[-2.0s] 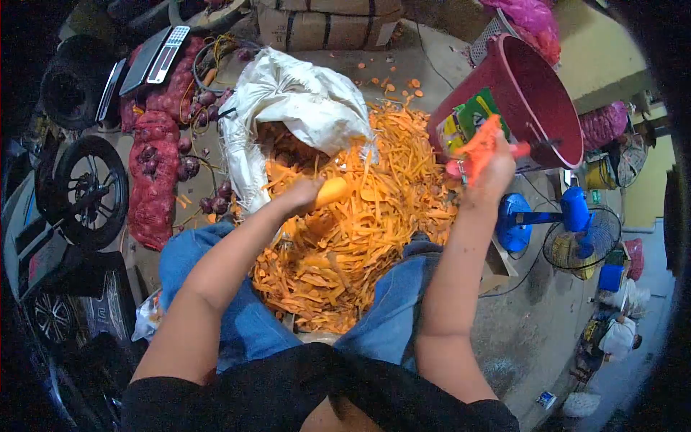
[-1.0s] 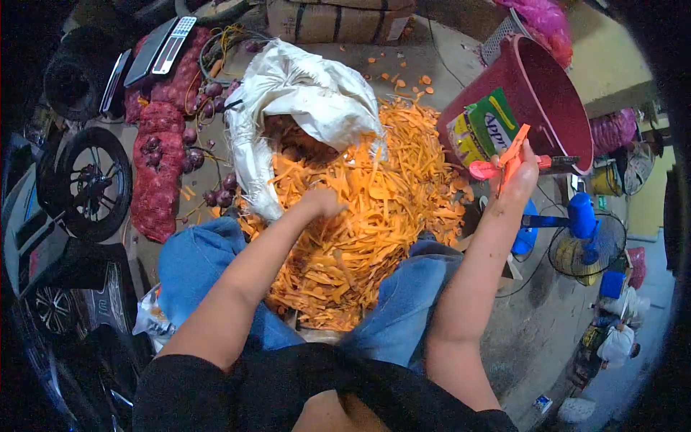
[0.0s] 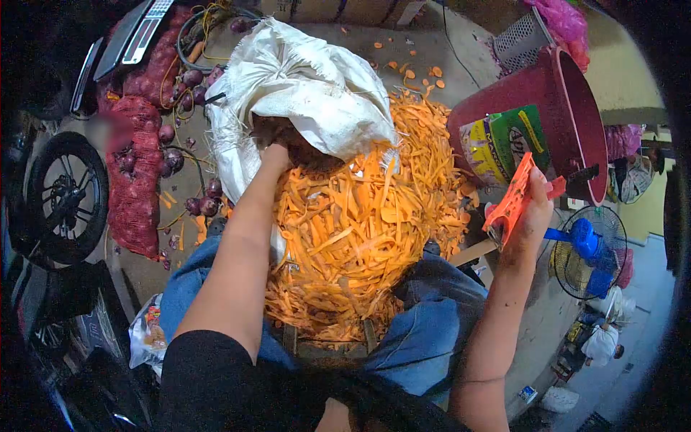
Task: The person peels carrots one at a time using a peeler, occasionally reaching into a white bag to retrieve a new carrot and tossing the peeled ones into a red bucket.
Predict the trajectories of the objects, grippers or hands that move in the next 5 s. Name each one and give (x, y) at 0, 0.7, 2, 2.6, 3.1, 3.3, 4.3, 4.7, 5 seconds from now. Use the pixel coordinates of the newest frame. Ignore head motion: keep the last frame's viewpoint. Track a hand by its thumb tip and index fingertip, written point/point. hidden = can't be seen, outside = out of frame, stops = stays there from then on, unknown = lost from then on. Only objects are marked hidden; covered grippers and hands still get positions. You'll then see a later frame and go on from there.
large carrot: hidden (403, 16) (388, 249) (378, 254) (389, 253) (380, 251) (395, 265) (383, 255) (410, 298)
orange plastic peeler: (511, 202) (507, 204) (406, 234) (403, 234) (493, 184) (399, 240) (503, 184) (408, 253) (506, 181)
red-handled knife: (557, 187) (552, 199) (469, 190) (471, 203) (544, 185) (463, 202) (549, 189) (477, 217) (542, 189)
left hand: (291, 163)/(281, 147) (93, 93)/(325, 7) (387, 209)/(411, 220) (379, 206)/(405, 213) (395, 235)/(413, 243) (376, 206)/(403, 210) (398, 242)/(415, 252) (382, 199)/(411, 206) (422, 258)/(435, 263)
right hand: (537, 169)/(526, 169) (539, 183)/(533, 185) (455, 185)/(441, 188) (464, 190)/(450, 188) (521, 168)/(506, 168) (454, 193)/(439, 195) (534, 172)/(522, 173) (468, 206)/(456, 204) (533, 173)/(523, 175)

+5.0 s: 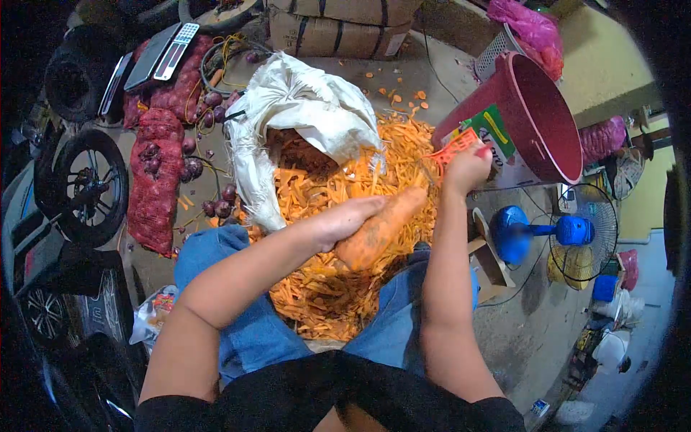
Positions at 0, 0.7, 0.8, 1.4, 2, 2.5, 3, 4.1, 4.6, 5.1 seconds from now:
large carrot: (380, 229) (373, 213) (364, 198) (348, 200) (351, 189) (368, 204) (355, 204) (346, 199) (356, 196) (370, 214)
orange plastic peeler: (453, 149) (451, 149) (444, 148) (360, 171) (373, 154) (445, 145) (402, 143) (354, 171) (426, 141) (453, 144)
red-handled knife: (485, 150) (487, 151) (484, 145) (407, 146) (418, 149) (475, 146) (433, 137) (391, 149) (467, 136) (486, 147)
left hand: (383, 191)/(397, 202) (372, 182)/(387, 195) (363, 173)/(381, 186) (344, 162)/(366, 168) (347, 160)/(367, 168) (361, 175)/(378, 188) (359, 172)/(374, 179) (347, 156)/(367, 169) (358, 171)/(376, 185) (365, 185)/(379, 200)
right hand: (473, 138)/(468, 144) (474, 136)/(464, 142) (464, 133)/(457, 138) (379, 144)/(373, 149) (399, 137)/(391, 146) (456, 134)/(450, 140) (420, 127)/(420, 130) (376, 143)/(376, 140) (443, 127)/(437, 131) (466, 132)/(460, 140)

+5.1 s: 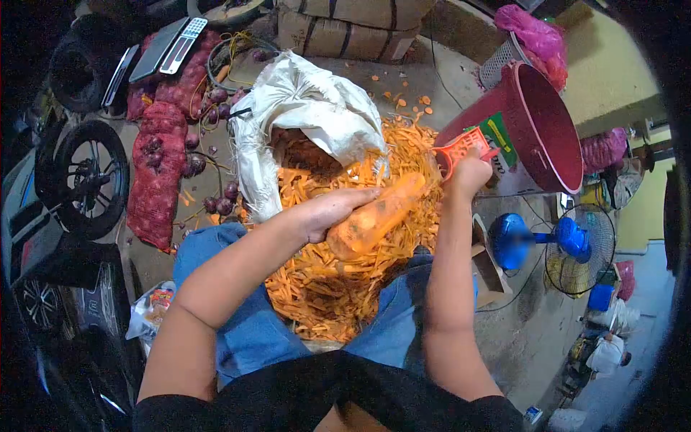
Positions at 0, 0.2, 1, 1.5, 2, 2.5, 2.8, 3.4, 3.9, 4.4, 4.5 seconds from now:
large carrot: (377, 216) (361, 191) (380, 224) (351, 200) (359, 202) (351, 194) (347, 202) (355, 197) (357, 195) (352, 209) (360, 207)
orange plastic peeler: (459, 150) (410, 149) (435, 146) (370, 166) (387, 159) (420, 144) (369, 165) (429, 144) (456, 146) (377, 164) (400, 151)
red-handled knife: (491, 154) (449, 143) (461, 143) (412, 143) (419, 148) (457, 138) (411, 145) (469, 141) (490, 151) (411, 149) (432, 144)
left hand: (373, 188)/(387, 203) (361, 166)/(380, 182) (379, 195)/(393, 208) (354, 160)/(374, 173) (362, 168)/(379, 179) (351, 175)/(366, 185) (350, 164)/(370, 174) (354, 176)/(369, 182) (355, 173)/(371, 188) (357, 175)/(374, 188) (361, 182)/(375, 195)
right hand: (473, 140)/(466, 147) (431, 134)/(425, 141) (452, 136)/(450, 141) (390, 140)/(384, 144) (409, 138)/(407, 148) (441, 130)/(431, 140) (389, 141)/(380, 149) (449, 131)/(439, 138) (471, 136)/(459, 142) (400, 139)/(397, 143) (421, 135)/(419, 137)

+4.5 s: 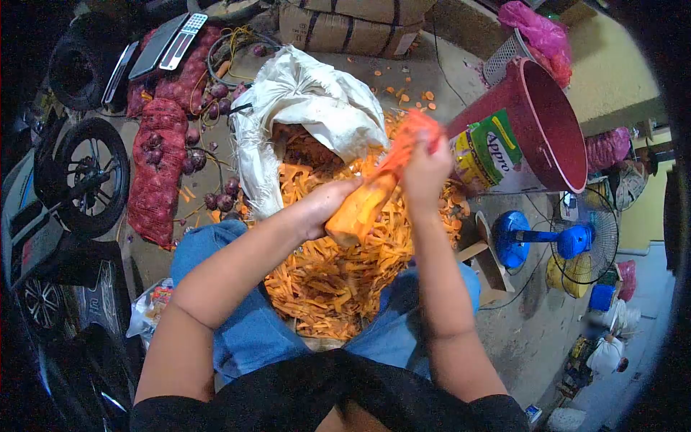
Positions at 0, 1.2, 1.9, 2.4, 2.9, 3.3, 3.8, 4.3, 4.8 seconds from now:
large carrot: (362, 205) (358, 198) (372, 220) (356, 185) (354, 197) (364, 202) (344, 197) (353, 180) (349, 150)
orange plastic peeler: (404, 148) (395, 149) (451, 136) (420, 140) (374, 169) (431, 139) (365, 169) (434, 134) (374, 187)
red-handled knife: (436, 141) (430, 141) (479, 138) (460, 130) (421, 153) (461, 141) (408, 149) (466, 128) (374, 157)
left hand: (363, 180)/(378, 193) (359, 167)/(376, 183) (371, 189)/(383, 205) (357, 163)/(372, 181) (358, 161)/(379, 169) (364, 171)/(380, 189) (352, 159)/(373, 173) (368, 174)/(366, 171) (347, 172)/(341, 150)
right hand: (426, 132)/(423, 134) (422, 131)/(416, 128) (462, 128)/(462, 130) (438, 121)/(430, 129) (396, 146)/(387, 145) (450, 133)/(444, 137) (391, 144)/(388, 145) (455, 122)/(449, 129) (385, 172)/(387, 163)

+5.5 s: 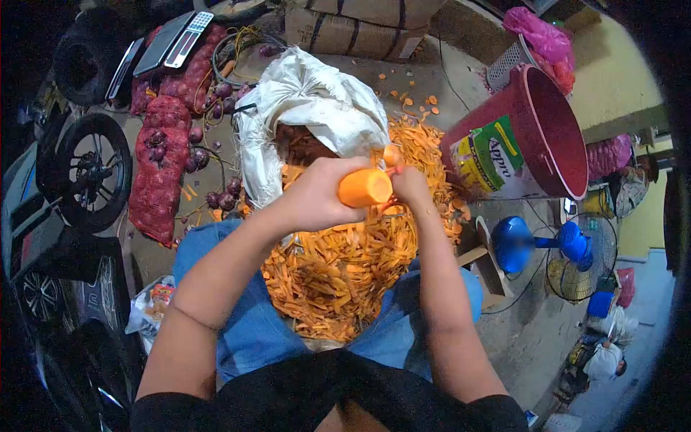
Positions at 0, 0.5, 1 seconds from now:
large carrot: (365, 187) (352, 158) (360, 156)
orange plastic peeler: (389, 201) (358, 209) (356, 210)
red-handled knife: (395, 170) (383, 138) (385, 148)
left hand: (366, 215)/(371, 184) (361, 165)/(341, 120) (368, 156)/(337, 122)
right hand: (384, 175)/(383, 176) (380, 151)/(348, 157) (376, 164)/(346, 154)

